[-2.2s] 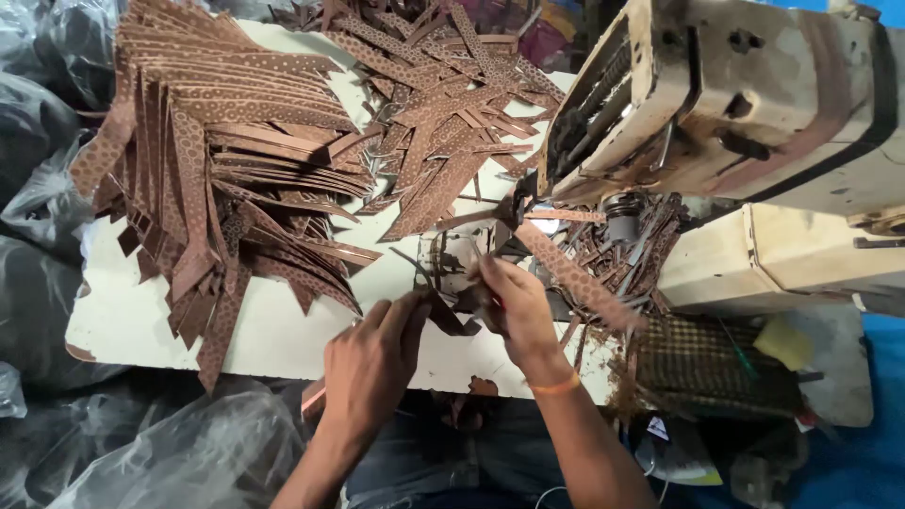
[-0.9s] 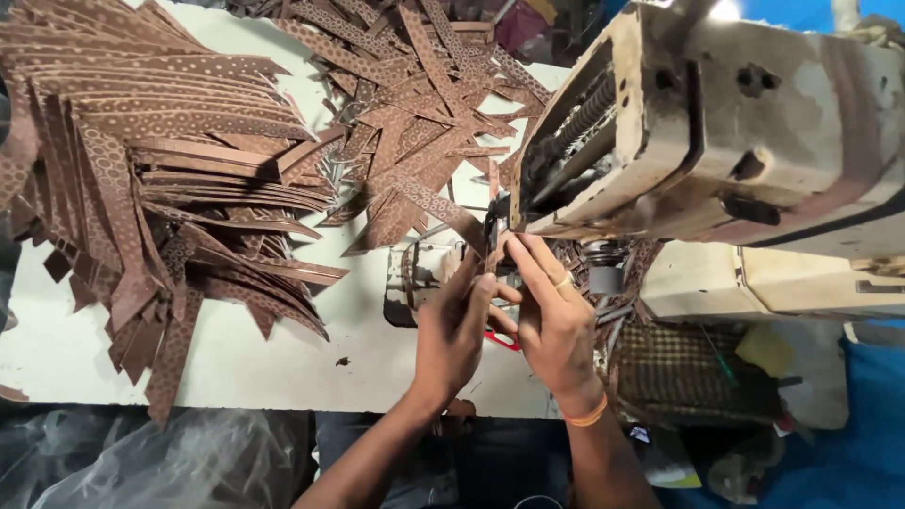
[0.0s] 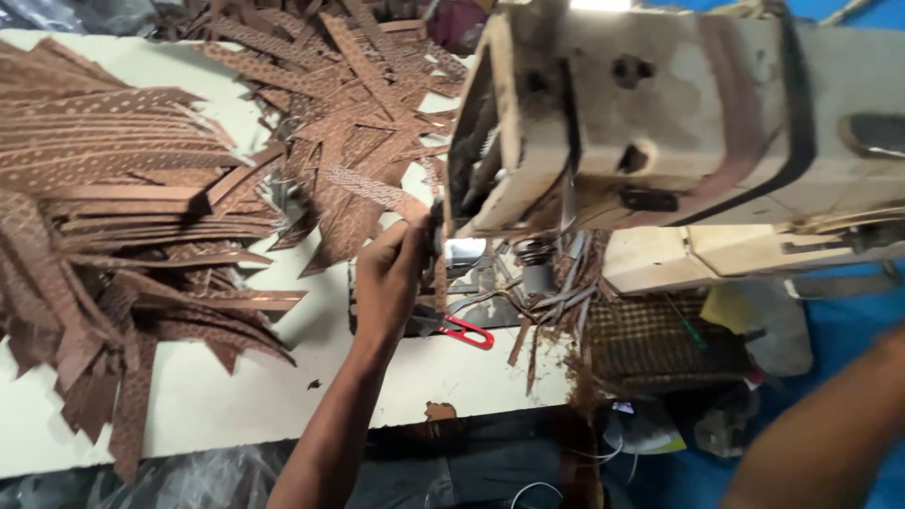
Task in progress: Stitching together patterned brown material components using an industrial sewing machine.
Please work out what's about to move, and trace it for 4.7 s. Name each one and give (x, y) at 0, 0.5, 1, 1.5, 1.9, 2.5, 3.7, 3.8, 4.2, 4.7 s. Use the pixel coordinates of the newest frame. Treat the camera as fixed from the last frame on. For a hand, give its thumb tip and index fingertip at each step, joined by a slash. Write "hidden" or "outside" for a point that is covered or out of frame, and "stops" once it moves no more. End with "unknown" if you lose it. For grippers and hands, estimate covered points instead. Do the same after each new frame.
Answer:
red thread snips: (460, 331) (460, 331) (460, 331) (445, 346) (467, 401) (424, 418) (498, 374) (512, 371) (522, 371) (522, 371)
patterned brown V-shaped strap: (420, 215) (380, 251) (369, 268) stops
thin brown strip: hidden (578, 251) (464, 379) (421, 395) (430, 375) (433, 374) (432, 370) (432, 371) (429, 374) (434, 383)
left hand: (418, 222)/(429, 254) (381, 256)/(402, 277) (435, 404)/(453, 360) (382, 439)/(397, 399) (416, 456)/(401, 404) (401, 445)/(398, 408) (412, 458)/(396, 409) (412, 460)/(397, 409) (409, 458)/(398, 406) (412, 435)/(414, 421)

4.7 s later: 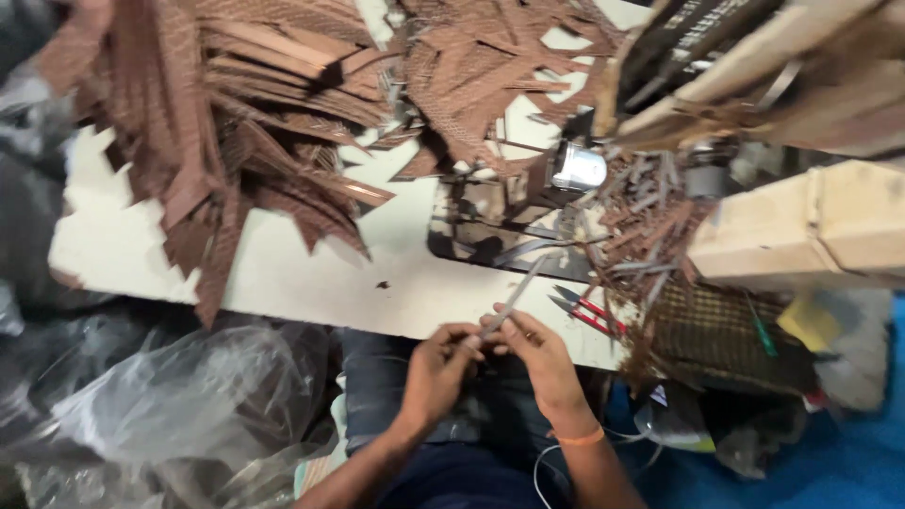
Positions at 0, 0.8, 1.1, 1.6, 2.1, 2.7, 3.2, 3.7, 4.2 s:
patterned brown V-shaped strap: hidden (220, 162) (493, 297) (520, 307) (520, 321) (529, 351) (534, 355) (532, 355) (517, 336)
thin brown strip: (509, 304) (527, 288) (514, 273) (511, 277) (515, 294) (533, 311) (536, 318) (533, 318) (516, 298)
left hand: (478, 349)/(480, 337) (231, 171)/(224, 162) (475, 296)/(481, 284) (511, 308)/(511, 301) (511, 315)/(514, 304) (522, 357)/(523, 345) (525, 355)/(513, 344) (524, 359)/(514, 349) (513, 337)/(502, 326)
right hand: (517, 322)/(505, 320) (530, 318)/(524, 305) (519, 323)/(510, 305) (520, 342)/(522, 322) (526, 362)/(522, 342) (538, 326)/(534, 314) (539, 315)/(556, 294) (538, 312)/(557, 296) (536, 321)/(534, 308)

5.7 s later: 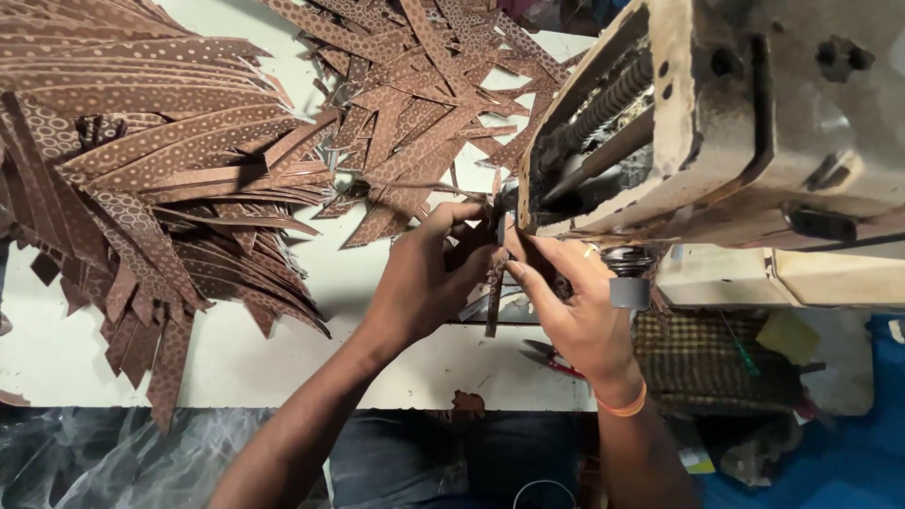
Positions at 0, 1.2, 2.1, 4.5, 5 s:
red thread snips: (557, 362) (548, 368) (474, 347) (496, 342) (496, 342)
patterned brown V-shaped strap: (445, 188) (445, 188) (415, 287) hidden hidden
patterned brown V-shaped strap: (509, 243) (498, 265) (498, 265) (415, 169) (459, 242)
left hand: (490, 252)/(482, 221) (455, 261)/(408, 221) (408, 324)/(399, 311) (416, 145)/(430, 173) (359, 395)/(363, 370)
right hand: (515, 267)/(520, 238) (540, 377)/(550, 362) (475, 311)/(460, 345) (824, 420)/(850, 374) (404, 416)/(395, 405)

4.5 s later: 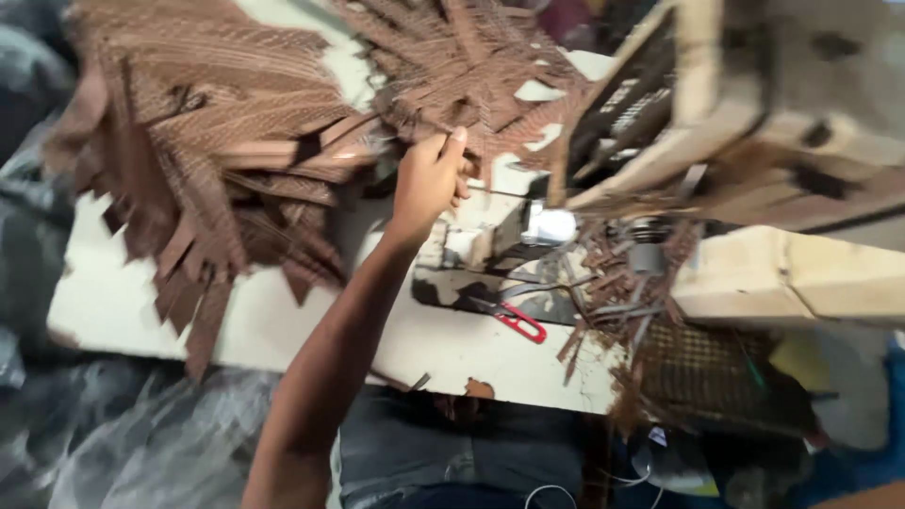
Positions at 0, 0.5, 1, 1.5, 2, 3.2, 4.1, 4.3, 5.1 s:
red thread snips: (512, 320) (512, 320) (510, 322) (503, 355) (474, 376) (497, 371) (563, 357) stops
patterned brown V-shaped strap: (460, 148) (493, 217) stops
thin brown strip: (399, 382) (393, 376) (449, 346) (466, 344) (465, 348) (470, 349) (465, 353) (463, 352) (505, 347)
left hand: (461, 131)/(469, 160) (380, 353)/(387, 330) (413, 370)/(446, 338) (424, 389)/(449, 353) (432, 390)/(445, 353) (430, 396)/(445, 357) (437, 397)/(444, 356) (447, 411)/(443, 362) (222, 150)/(199, 156)
right hand: (813, 391)/(839, 348) (417, 382)/(410, 369) (511, 332)/(520, 319) (508, 368)/(514, 364) (490, 385)/(493, 377) (507, 378)/(510, 381) (494, 342)/(482, 335) (502, 352)/(494, 328) (509, 373)/(503, 358)

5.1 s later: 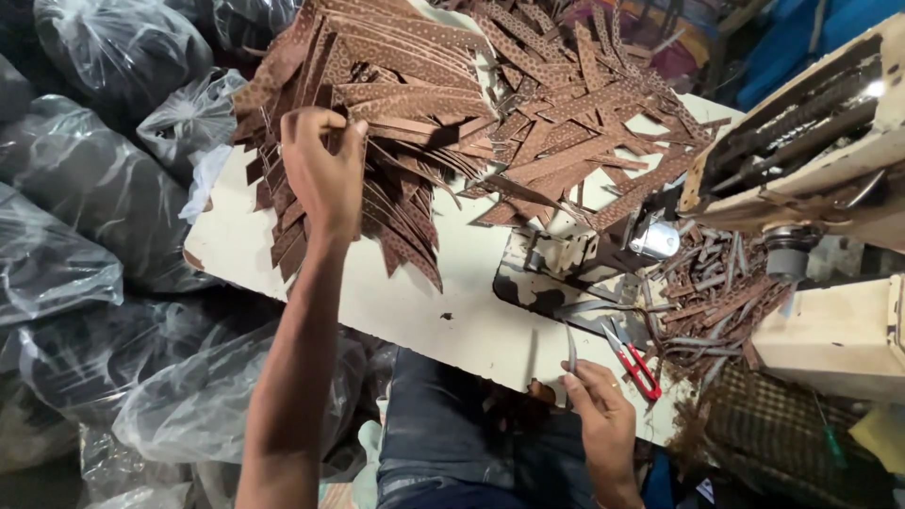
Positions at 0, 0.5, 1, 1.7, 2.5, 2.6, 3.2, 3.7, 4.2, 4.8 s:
patterned brown V-shaped strap: (339, 120) (568, 376) (567, 381) (584, 408) (580, 416) (580, 418) (574, 434) (574, 429) (570, 366) (612, 328)
thin brown strip: (571, 353) (565, 343) (562, 349) (587, 382) (580, 385) (579, 390) (578, 395) (575, 384) (574, 326) (624, 293)
left hand: (358, 124)/(340, 125) (552, 372)/(550, 358) (555, 377)/(558, 367) (576, 432)/(576, 402) (559, 426)/(568, 406) (561, 430)/(570, 410) (560, 428)/(560, 414) (561, 427)/(550, 411) (565, 368)/(544, 338) (605, 326)/(585, 305)
right hand: (572, 380)/(567, 365) (563, 391)/(552, 374) (566, 401)/(562, 377) (596, 401)/(599, 384) (589, 401)/(588, 386) (589, 403)/(584, 389) (588, 383)/(602, 372) (586, 367)/(600, 358) (580, 384)/(592, 360) (583, 365)/(590, 334)

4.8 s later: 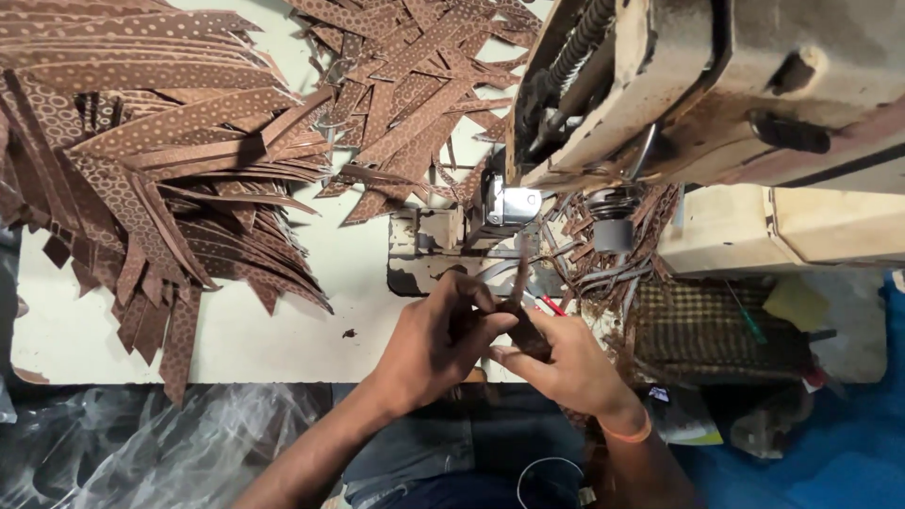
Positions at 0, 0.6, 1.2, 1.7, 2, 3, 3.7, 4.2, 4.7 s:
red thread snips: (549, 304) (549, 304) (549, 304) (549, 304) (549, 304) (468, 289) (482, 311) (501, 302) (501, 302)
patterned brown V-shaped strap: (460, 192) (460, 192) (460, 192) (460, 192) (460, 192) (413, 272) (395, 5) (408, 6) (408, 6)
patterned brown V-shaped strap: (516, 318) (505, 227) (503, 207) (506, 202) (494, 219) (496, 225) (496, 225) (487, 208) (490, 185)
thin brown strip: (520, 276) (501, 190) hidden hidden hidden hidden hidden hidden hidden
left hand: (502, 325)/(478, 307) (498, 216)/(466, 207) (491, 211)/(472, 194) (490, 213)/(480, 173) (505, 244)/(495, 202) (403, 274)/(405, 252) (439, 197)/(462, 183) (495, 254)/(500, 218) (492, 224)/(487, 181)
right hand: (502, 360)/(503, 323) (505, 258)/(514, 210) (504, 236)/(507, 186) (513, 224)/(514, 205) (581, 277)/(592, 267) (467, 261)/(458, 290) (473, 320)/(484, 294) (537, 262)/(521, 211) (662, 301)/(666, 296)

